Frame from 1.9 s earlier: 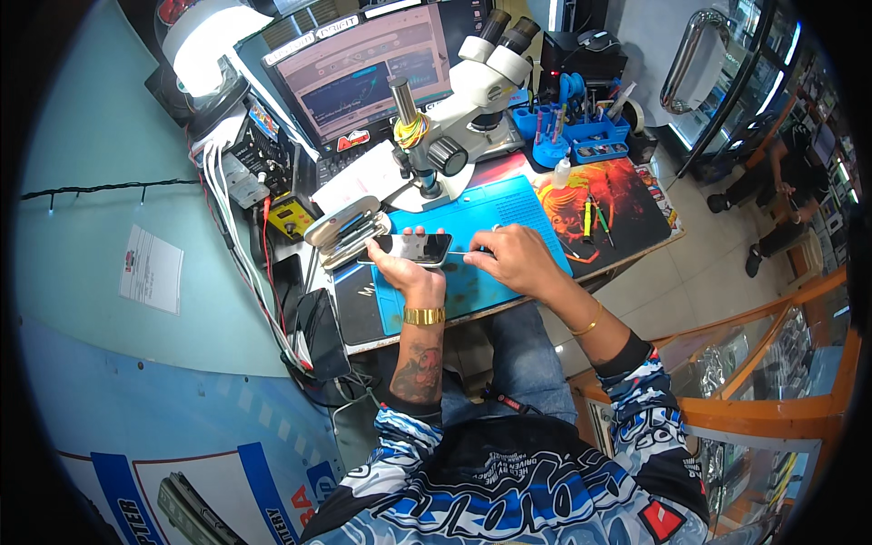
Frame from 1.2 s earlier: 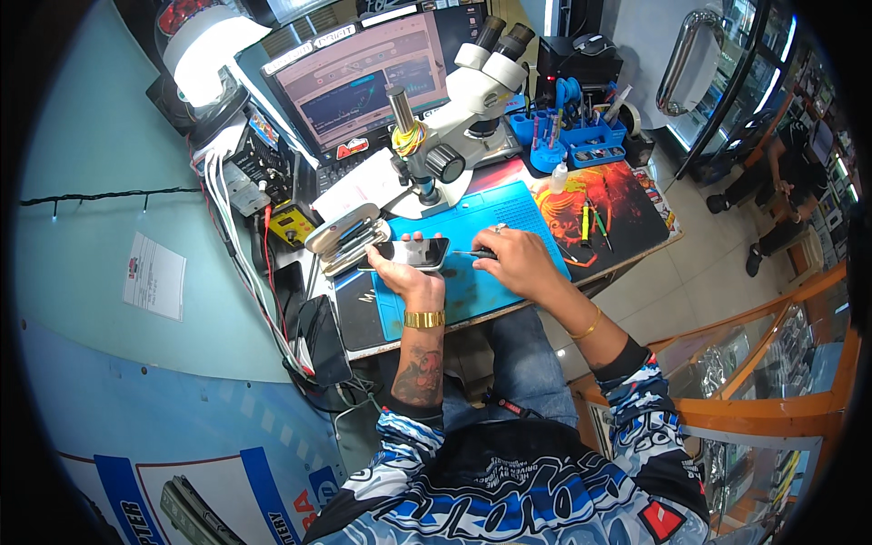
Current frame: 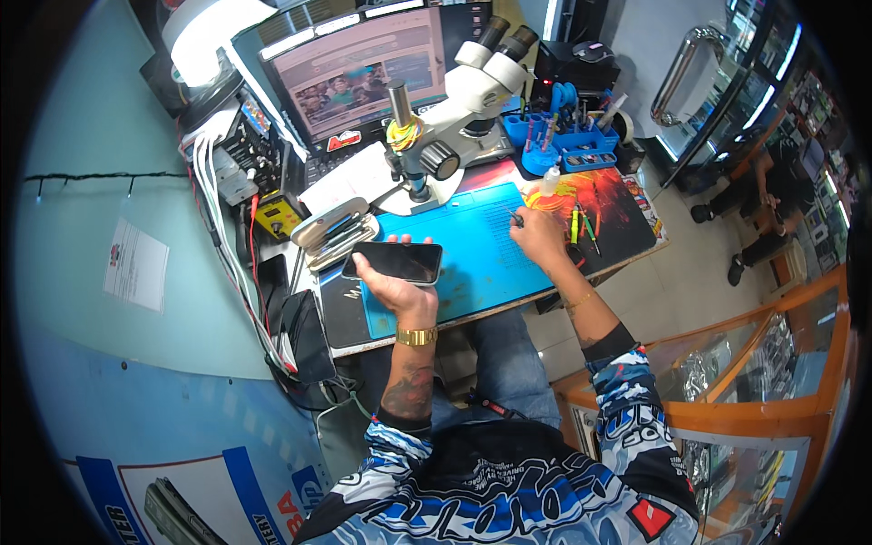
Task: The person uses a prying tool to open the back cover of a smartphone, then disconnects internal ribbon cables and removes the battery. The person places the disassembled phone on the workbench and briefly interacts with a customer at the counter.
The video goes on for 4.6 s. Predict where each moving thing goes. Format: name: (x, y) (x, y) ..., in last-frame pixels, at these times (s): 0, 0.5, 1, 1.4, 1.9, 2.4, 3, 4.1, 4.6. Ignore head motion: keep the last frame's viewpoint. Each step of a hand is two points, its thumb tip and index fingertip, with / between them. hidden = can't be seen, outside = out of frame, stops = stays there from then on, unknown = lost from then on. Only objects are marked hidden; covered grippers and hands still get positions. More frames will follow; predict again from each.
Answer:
smartphone: (394, 263) (405, 269) (439, 265) (426, 258) (411, 275) (421, 273) (416, 271) (420, 275) (428, 273)
black precision screwdriver: (518, 219) (467, 275) (492, 228) (485, 239) (537, 213) (540, 232) stops
green precision screwdriver: (590, 230) (590, 230) (590, 230) (590, 230) (590, 230) (592, 225) (594, 219) (600, 244) (468, 271)
left hand: (352, 257)/(378, 240) (370, 260)/(395, 247) (435, 282)/(416, 254) (457, 264)/(398, 229) (444, 276)/(401, 247) (450, 274)/(409, 253) (445, 275)/(411, 255) (451, 275)/(407, 257) (457, 272)/(390, 242)
right hand: (512, 226)/(516, 223) (451, 270)/(448, 257) (470, 230)/(466, 227) (465, 237)/(467, 231) (532, 218)/(538, 210) (593, 227)/(602, 227) (590, 229)/(594, 211) (586, 241)/(588, 235) (459, 269)/(460, 255)

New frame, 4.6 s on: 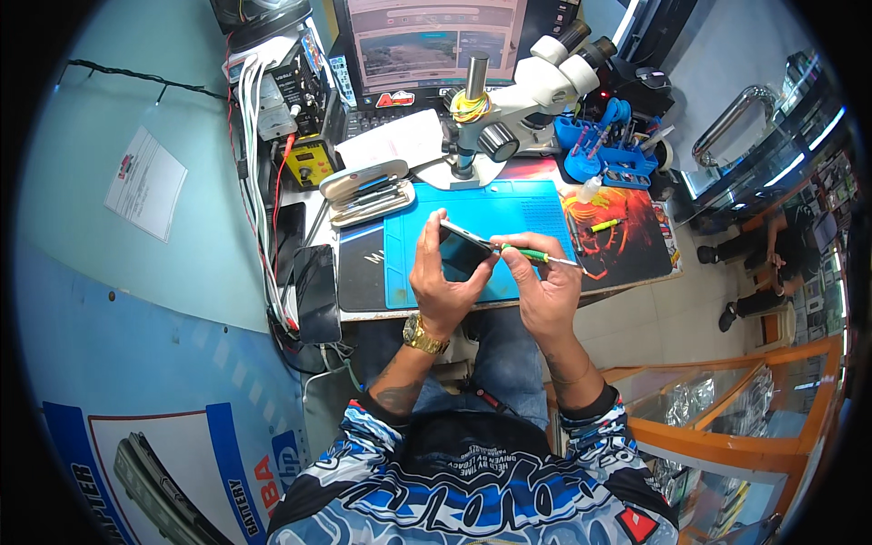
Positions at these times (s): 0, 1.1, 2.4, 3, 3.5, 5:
smartphone: (465, 251) (462, 250) (472, 243) (472, 245) (474, 242) (481, 266)
green precision screwdriver: (535, 256) (529, 231) (512, 224) (511, 220) (508, 206) (548, 262)
left hand: (493, 256)/(434, 211) (494, 262)/(469, 243) (495, 261)/(484, 235) (497, 261)/(485, 239) (494, 261)/(484, 237) (508, 304)/(525, 302)
right hand: (506, 253)/(508, 239) (508, 234)/(505, 229) (491, 229)/(493, 222) (491, 224)/(491, 218) (489, 214)/(485, 210) (536, 267)/(532, 264)

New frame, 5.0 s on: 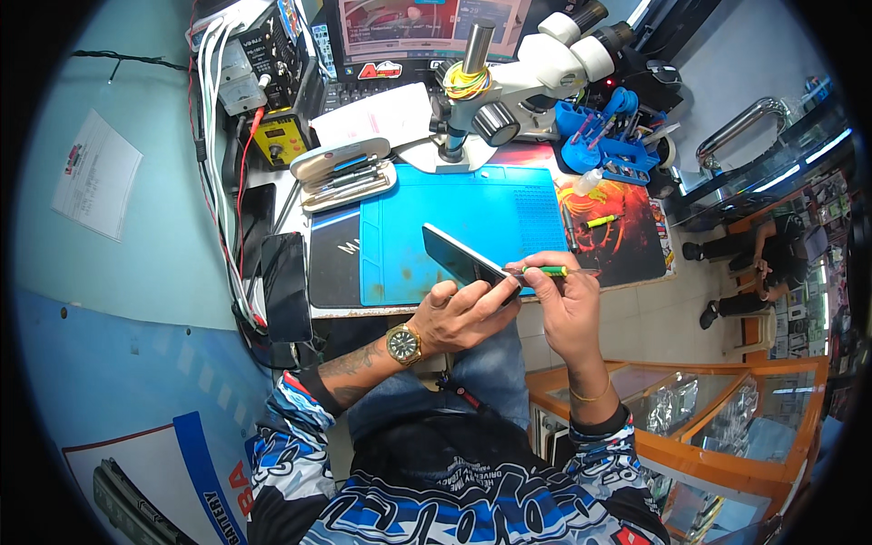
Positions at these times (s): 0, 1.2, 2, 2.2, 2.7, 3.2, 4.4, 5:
smartphone: (467, 260) (465, 260) (471, 256) (475, 238) (482, 231) (476, 242) (443, 243) (439, 265)
green precision screwdriver: (552, 271) (537, 259) (552, 228) (577, 223) (551, 222) (521, 222) (519, 261) (517, 262)
left hand: (495, 303)/(514, 303) (503, 311)/(514, 312) (503, 300)/(520, 295) (494, 270)/(511, 244) (477, 270)/(464, 181) (470, 290)/(461, 197) (440, 259)/(395, 194) (381, 249)/(431, 214)
right hand: (531, 268)/(526, 264) (516, 263)/(514, 262) (543, 224)/(529, 224) (569, 216)/(558, 210) (478, 270)/(478, 194) (489, 268)/(485, 193) (482, 276)/(512, 222) (495, 275)/(498, 243)

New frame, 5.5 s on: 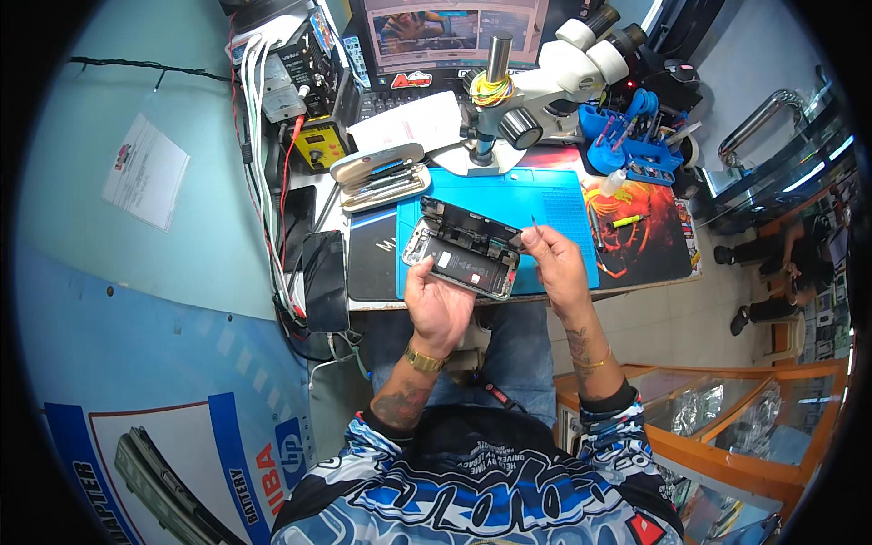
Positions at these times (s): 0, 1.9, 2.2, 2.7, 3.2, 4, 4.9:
green precision screwdriver: (535, 229) (529, 201) (563, 234) (540, 274) (568, 261) (657, 243) (651, 245)
left hand: (427, 257)/(451, 224) (444, 232)/(429, 197) (445, 229)/(442, 225) (445, 228)/(442, 224) (441, 229)/(438, 225) stops
right hand: (523, 233)/(516, 245) (521, 211)/(514, 210) (547, 235)/(547, 229) (531, 273)/(529, 260) (559, 261)/(558, 247) (644, 244)/(656, 238) (632, 232)/(627, 215)

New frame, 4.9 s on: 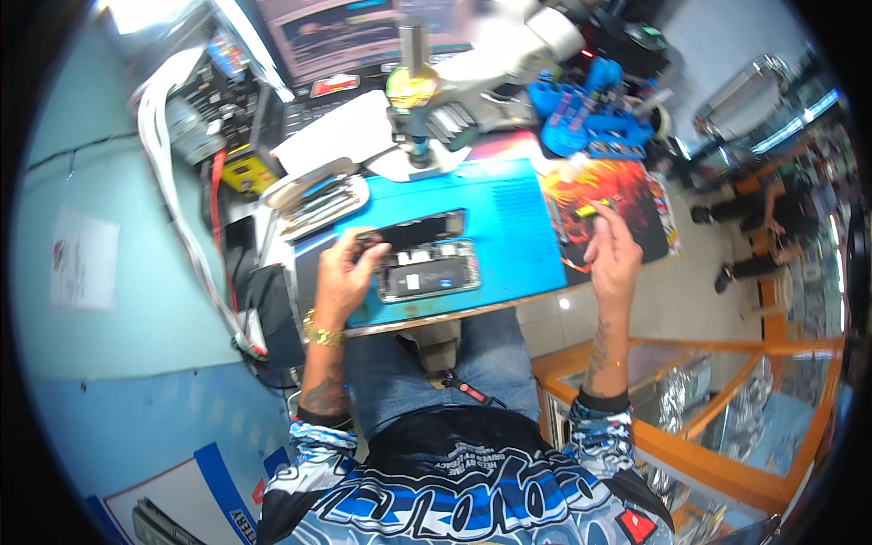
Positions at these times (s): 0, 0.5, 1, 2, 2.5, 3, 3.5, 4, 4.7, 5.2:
dark screwdriver with silver cap: hidden hidden hidden hidden hidden hidden hidden (352, 179) (348, 184) (512, 226)
right hand: (599, 222)/(592, 204) (434, 246)/(405, 231) (491, 250)/(482, 236) (491, 290)/(487, 271) (513, 281)/(511, 269) (577, 223)/(571, 207) (354, 193)/(347, 188) (357, 185)/(358, 178) (345, 201)/(340, 190) (507, 225)/(513, 206)

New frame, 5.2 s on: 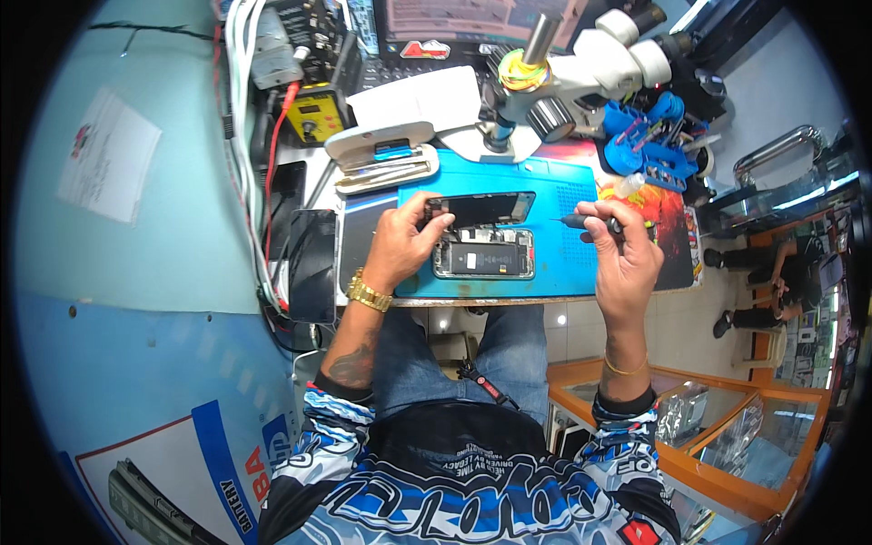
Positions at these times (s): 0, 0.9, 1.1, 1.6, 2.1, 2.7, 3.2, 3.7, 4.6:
dark screwdriver with silver cap: (589, 222) (533, 220) (530, 219) (527, 218) (518, 210) (518, 209) (515, 209) (519, 207) (616, 265)
right hand: (585, 220)/(592, 205) (518, 231)/(530, 183) (514, 230)/(528, 182) (513, 228)/(523, 183) (512, 221)/(519, 201) (509, 215)/(511, 193) (507, 219)/(505, 194) (509, 219)/(510, 193) (611, 261)/(616, 257)

